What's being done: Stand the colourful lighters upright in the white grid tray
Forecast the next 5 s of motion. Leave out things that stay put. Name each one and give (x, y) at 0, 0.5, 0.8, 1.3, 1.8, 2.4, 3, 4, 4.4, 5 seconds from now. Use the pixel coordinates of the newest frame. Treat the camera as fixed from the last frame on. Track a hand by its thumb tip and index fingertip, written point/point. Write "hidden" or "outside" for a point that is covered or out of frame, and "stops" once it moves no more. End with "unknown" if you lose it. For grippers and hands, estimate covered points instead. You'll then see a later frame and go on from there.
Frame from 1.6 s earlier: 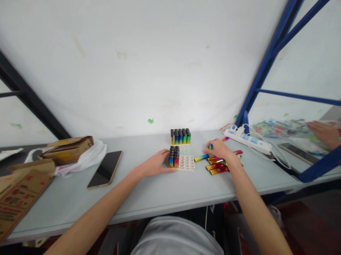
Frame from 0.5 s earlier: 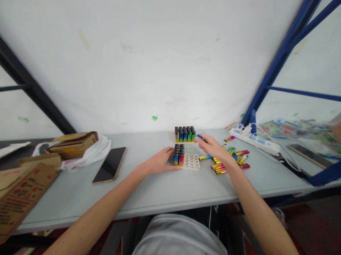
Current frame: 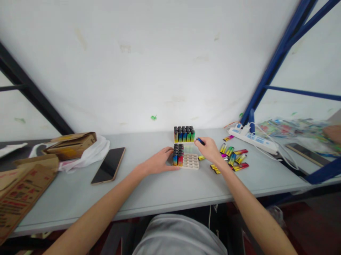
blue and yellow lighter: (201, 141) (200, 141) (198, 142) (189, 150) (185, 149) stops
magenta and yellow lighter: (229, 138) (229, 138) (229, 138) (229, 138) (229, 138) (230, 136) (210, 139) (195, 139) (198, 143) (198, 143)
right hand: (195, 141)/(202, 147) (193, 140)/(202, 147) (191, 141)/(198, 148) (187, 144)/(192, 151) (185, 150)/(187, 153) (221, 141)/(221, 140) (212, 140)/(210, 135) (190, 138)/(194, 146) (190, 140)/(197, 150) (191, 140)/(198, 150)

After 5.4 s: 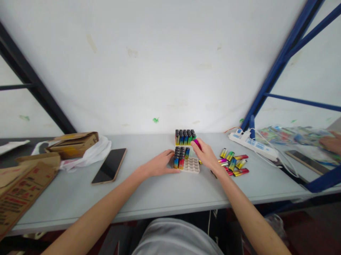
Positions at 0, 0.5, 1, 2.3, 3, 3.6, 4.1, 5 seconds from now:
magenta and yellow lighter: (197, 144) (190, 156) (187, 153) stops
pink and gold lighter: (223, 162) (223, 162) (223, 162) (218, 147) (200, 140) (200, 145) (198, 148) (188, 158)
right hand: (192, 143)/(195, 150) (189, 153)/(192, 158) (186, 157)/(191, 160) (221, 149)/(219, 150) (196, 137)/(196, 143) (193, 144)/(198, 152) (191, 145)/(197, 153) (189, 155)/(192, 161)

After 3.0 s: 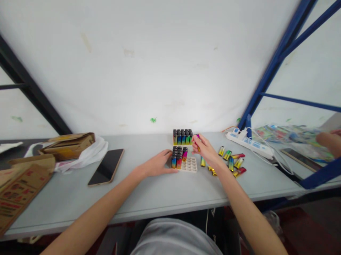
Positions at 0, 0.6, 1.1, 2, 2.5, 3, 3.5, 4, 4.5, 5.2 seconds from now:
pink and gold lighter: (197, 139) (198, 144) (196, 147) (185, 157) stops
blue and yellow lighter: (203, 161) (203, 161) (203, 161) (203, 161) (203, 161) (203, 161) (203, 161) (200, 148) (197, 139) (198, 145)
right hand: (194, 136)/(194, 143) (191, 143)/(196, 151) (189, 145)/(194, 152) (187, 155)/(190, 160) (185, 156)/(189, 160) (185, 156)/(187, 159) (197, 151)/(198, 153) (195, 151)/(198, 152) (192, 137)/(193, 145) (189, 142)/(195, 152)

